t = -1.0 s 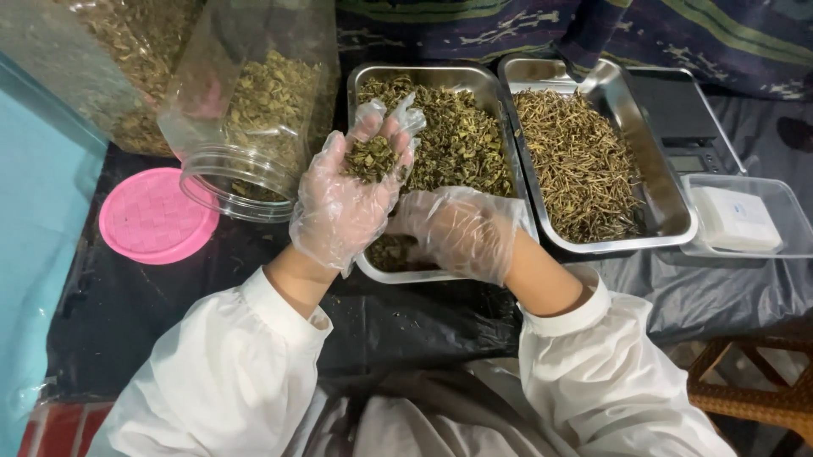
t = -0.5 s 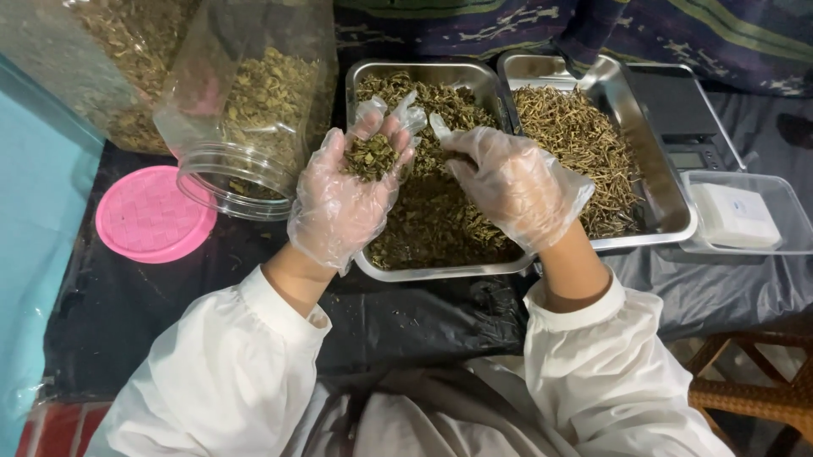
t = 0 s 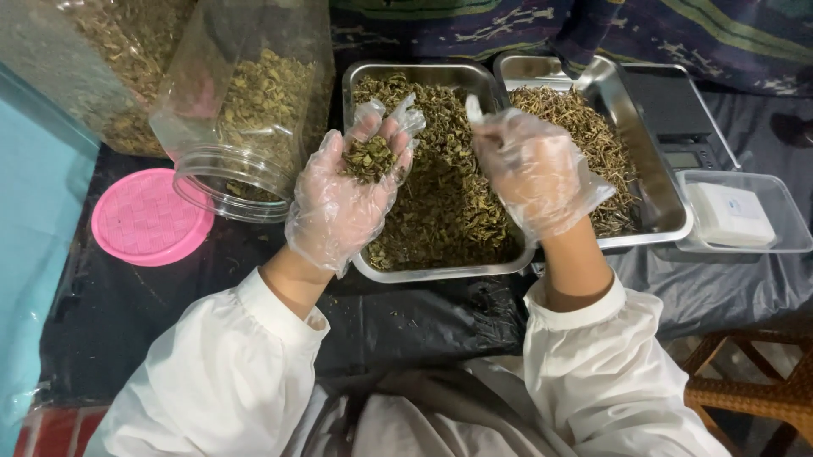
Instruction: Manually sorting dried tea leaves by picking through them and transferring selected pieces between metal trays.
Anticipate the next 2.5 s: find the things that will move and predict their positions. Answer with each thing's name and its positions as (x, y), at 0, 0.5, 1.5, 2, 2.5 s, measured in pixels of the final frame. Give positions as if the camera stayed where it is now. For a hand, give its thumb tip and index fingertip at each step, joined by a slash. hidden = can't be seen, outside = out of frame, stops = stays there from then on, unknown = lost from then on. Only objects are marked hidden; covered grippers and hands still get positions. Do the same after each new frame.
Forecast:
handful of dried green tea leaves: (368, 159) (368, 161) (408, 186) (367, 158) (369, 157)
left hand: (334, 132)/(371, 118) (336, 129)/(372, 114) (381, 153)/(411, 150) (338, 133)/(369, 122) (341, 135)/(367, 129)
right hand: (477, 139)/(472, 133) (454, 160)/(445, 152) (441, 177)/(427, 165) (444, 186)/(437, 157) (498, 183)/(476, 159)

